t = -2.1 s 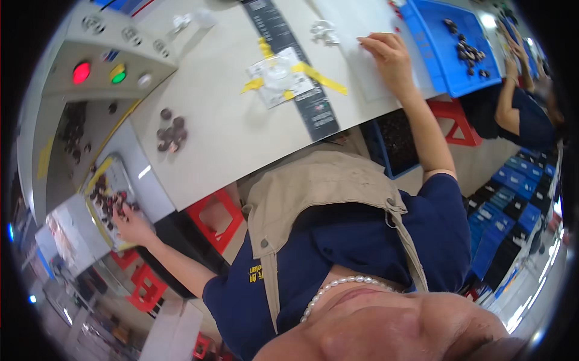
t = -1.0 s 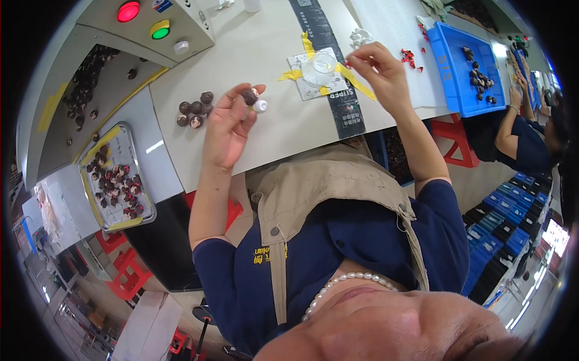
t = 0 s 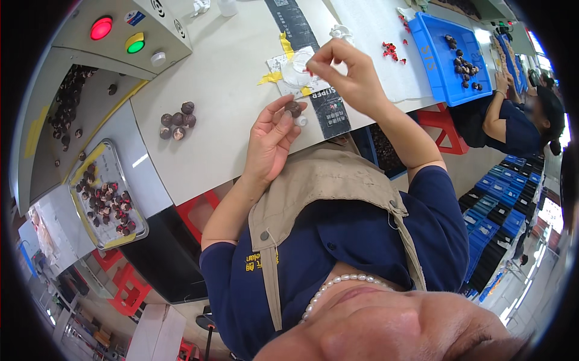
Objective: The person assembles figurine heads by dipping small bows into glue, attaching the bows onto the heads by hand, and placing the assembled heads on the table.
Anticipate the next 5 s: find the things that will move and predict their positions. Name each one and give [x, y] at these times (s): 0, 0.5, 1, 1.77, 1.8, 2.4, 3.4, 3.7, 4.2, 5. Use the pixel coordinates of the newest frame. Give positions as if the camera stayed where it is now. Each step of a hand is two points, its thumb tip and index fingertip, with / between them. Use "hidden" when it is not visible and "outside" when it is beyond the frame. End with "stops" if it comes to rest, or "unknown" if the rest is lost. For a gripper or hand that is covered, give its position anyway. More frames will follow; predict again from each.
small white glue bottle: [300, 122] [306, 120] [305, 122] hidden hidden hidden hidden hidden [276, 141] [302, 116]
brown-haired figurine head: [188, 107] [188, 107] [188, 107] [188, 107] [188, 107] [188, 107] [188, 107] [187, 100] [267, 129] [291, 108]
small red bow: [309, 72] [302, 105] [299, 107] [296, 109] [295, 107] hidden hidden hidden hidden hidden
small red bow: hidden hidden hidden hidden hidden hidden [399, 61] [367, 65] [308, 61] [310, 73]
left hand: [287, 114]/[291, 96] [292, 113]/[291, 97] [293, 114]/[291, 100] [291, 112]/[295, 100] [289, 110]/[295, 99] [299, 106]/[314, 98] [158, 128]/[151, 119] [190, 104]/[187, 93] [260, 126]/[263, 116] [285, 111]/[287, 94]
right hand: [313, 66]/[315, 66] [305, 101]/[309, 99] [306, 103]/[309, 100] [303, 111]/[309, 105] [302, 112]/[308, 104] [313, 123]/[322, 101] [404, 61]/[406, 58] [372, 69]/[370, 62] [312, 56]/[316, 52] [314, 67]/[315, 66]

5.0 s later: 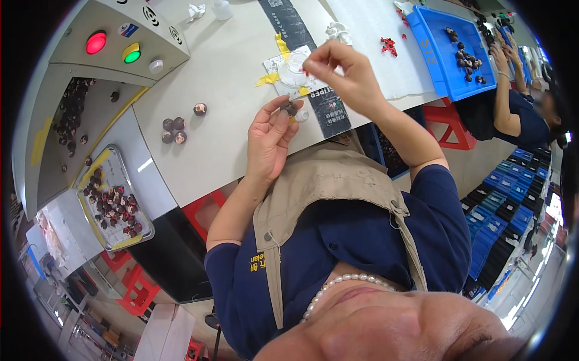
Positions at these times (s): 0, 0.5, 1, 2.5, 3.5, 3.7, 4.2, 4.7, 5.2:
small white glue bottle: [300, 116] [305, 120] [305, 126] [180, 124] [177, 111] [204, 114] [283, 131] [297, 120] [304, 112]
brown-haired figurine head: [289, 108] [295, 111] [295, 113] [178, 137] hidden hidden hidden hidden hidden
brown-haired figurine head: [200, 109] [200, 109] [200, 109] [200, 109] [203, 102] [204, 100] [274, 122] [286, 111] [297, 103]
brown-haired figurine head: [178, 123] [178, 123] [178, 123] hidden hidden [168, 110] stops
small red bow: [306, 73] [300, 107] [300, 110] hidden hidden hidden hidden hidden hidden
small red bow: hidden hidden hidden hidden [357, 60] [328, 59] [298, 60] [303, 53] [304, 96]
left hand: [283, 112]/[285, 95] [291, 113]/[289, 96] [291, 117]/[288, 99] [152, 147]/[158, 128] [209, 110]/[201, 98] [210, 104]/[203, 89] [275, 124]/[275, 107] [283, 111]/[284, 94] [289, 106]/[288, 89]
right hand: [309, 67]/[310, 65] [302, 103]/[304, 98] [305, 104]/[311, 99] [388, 62]/[391, 58] [360, 58]/[358, 54] [334, 54]/[335, 50] [304, 55]/[308, 52] [309, 48]/[312, 46] [308, 90]/[312, 89]

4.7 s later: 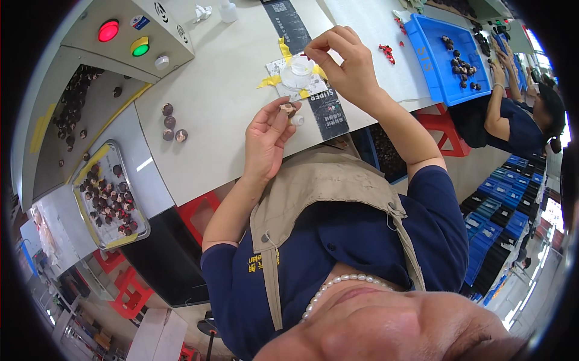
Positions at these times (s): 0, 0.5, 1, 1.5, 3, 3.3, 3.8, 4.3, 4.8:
small white glue bottle: [297, 121] [304, 114] [300, 119] [304, 116] [308, 119] [308, 125] [312, 126] hidden hidden
brown-haired figurine head: [288, 110] [295, 104] [294, 108] [293, 108] [298, 107] [300, 107] [304, 110] [298, 103] [305, 110]
small red bow: [306, 56] [305, 97] [302, 102] [300, 105] [305, 106] [307, 106] [308, 108] [293, 102] hidden
left hand: [284, 112]/[285, 96] [290, 108]/[289, 91] [285, 111]/[287, 96] [290, 113]/[287, 97] [301, 115]/[289, 95] [302, 118]/[291, 97] [306, 118]/[297, 99] [286, 104]/[298, 88] [292, 102]/[311, 98]
right hand: [312, 52]/[314, 49] [309, 92]/[313, 91] [307, 97]/[311, 93] [304, 100]/[307, 98] [310, 99]/[315, 99] [314, 101]/[321, 98] [311, 107]/[320, 108] [297, 117]/[304, 89] [303, 118]/[307, 99]

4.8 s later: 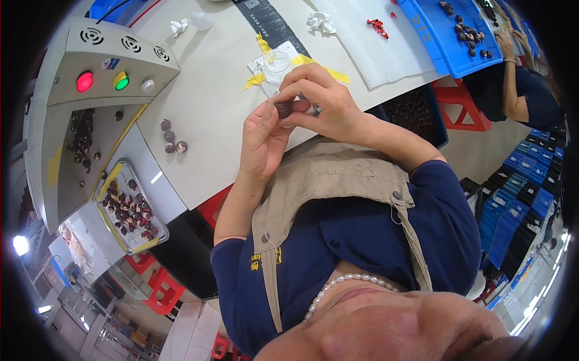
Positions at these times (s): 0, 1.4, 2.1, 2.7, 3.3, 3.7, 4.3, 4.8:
small white glue bottle: hidden hidden [245, 121] [287, 134] [288, 116] [293, 108] [294, 116] [290, 117]
brown-haired figurine head: [166, 125] [166, 125] [238, 108] [277, 122] [277, 106] [280, 101] [279, 106] [276, 106]
small red bow: hidden hidden [321, 60] [282, 58] [277, 53] [283, 97] [284, 102] hidden
left hand: [269, 103]/[294, 93] [154, 144]/[145, 140] [237, 113]/[235, 97] [271, 124]/[277, 109] [272, 110]/[275, 92] [275, 106]/[274, 91] [279, 112]/[275, 96] [282, 113]/[274, 95]
right hand: [287, 116]/[283, 97] [367, 26]/[367, 21] [322, 49]/[319, 46] [285, 51]/[288, 48] [278, 45]/[282, 41] [284, 90]/[290, 87] [286, 94]/[291, 91] [285, 103]/[292, 103]

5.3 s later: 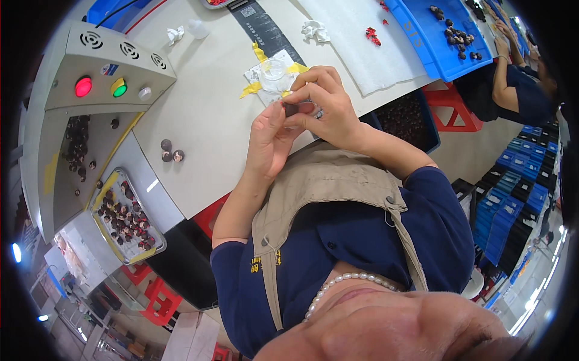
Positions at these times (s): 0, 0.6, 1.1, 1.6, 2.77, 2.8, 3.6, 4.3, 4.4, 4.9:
small white glue bottle: hidden hidden hidden [175, 121] [286, 119] [286, 119] [288, 128] hidden hidden hidden
brown-haired figurine head: [290, 109] [120, 214] hidden hidden hidden hidden hidden hidden hidden hidden
brown-haired figurine head: [166, 144] [166, 144] [166, 144] [165, 121] [274, 112] [274, 111] [275, 116] [283, 115] [284, 113] [302, 112]
small red bow: hidden hidden [371, 19] [302, 62] [279, 104] [280, 107] [280, 113] [281, 114] [282, 111] hidden
left hand: [272, 103]/[296, 95] [128, 211]/[124, 213] [143, 169]/[135, 163] [166, 125]/[164, 111] [270, 119]/[271, 99] [271, 119]/[270, 99] [276, 123]/[270, 102] [279, 118]/[279, 99] [278, 114]/[285, 97] [289, 106]/[303, 95]
right hand: [291, 117]/[292, 97] [382, 35]/[382, 30] [373, 18]/[375, 15] [306, 56]/[306, 52] [283, 93]/[285, 91] [283, 99]/[285, 96] [286, 106]/[286, 102] [290, 109]/[292, 104] [289, 111]/[291, 102] [299, 127]/[307, 98]

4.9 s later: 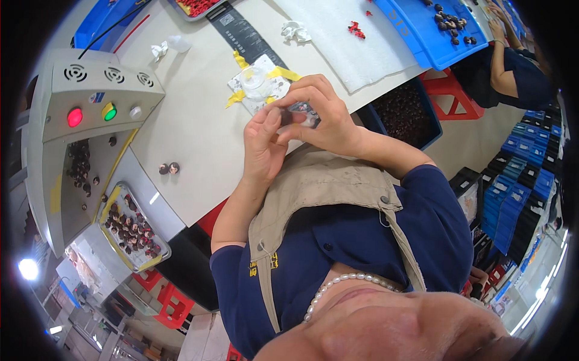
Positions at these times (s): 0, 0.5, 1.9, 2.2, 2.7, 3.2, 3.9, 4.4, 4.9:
small white glue bottle: hidden hidden [263, 154] [270, 145] [274, 126] [275, 126] [274, 127] [275, 123] [205, 145]
brown-haired figurine head: [285, 117] [123, 237] hidden hidden hidden hidden hidden hidden hidden
brown-haired figurine head: [164, 169] [164, 169] [251, 142] [259, 135] [263, 119] [263, 120] [261, 118] [263, 115] [277, 118]
small red bow: hidden hidden [258, 73] [256, 76] [262, 97] [264, 117] [264, 115] hidden hidden
left hand: [272, 112]/[287, 99] [125, 227]/[121, 229] [246, 147]/[249, 128] [258, 139]/[259, 123] [256, 124]/[259, 106] [263, 126]/[258, 109] [262, 126]/[254, 108] [263, 122]/[257, 107] [261, 114]/[283, 104]
right hand: [284, 132]/[288, 103] [359, 30]/[358, 25] [262, 67]/[263, 63] [259, 70]/[260, 66] [262, 90]/[266, 89] [266, 114]/[270, 111] [266, 107]/[271, 104] [271, 112]/[275, 110] [281, 124]/[276, 107]

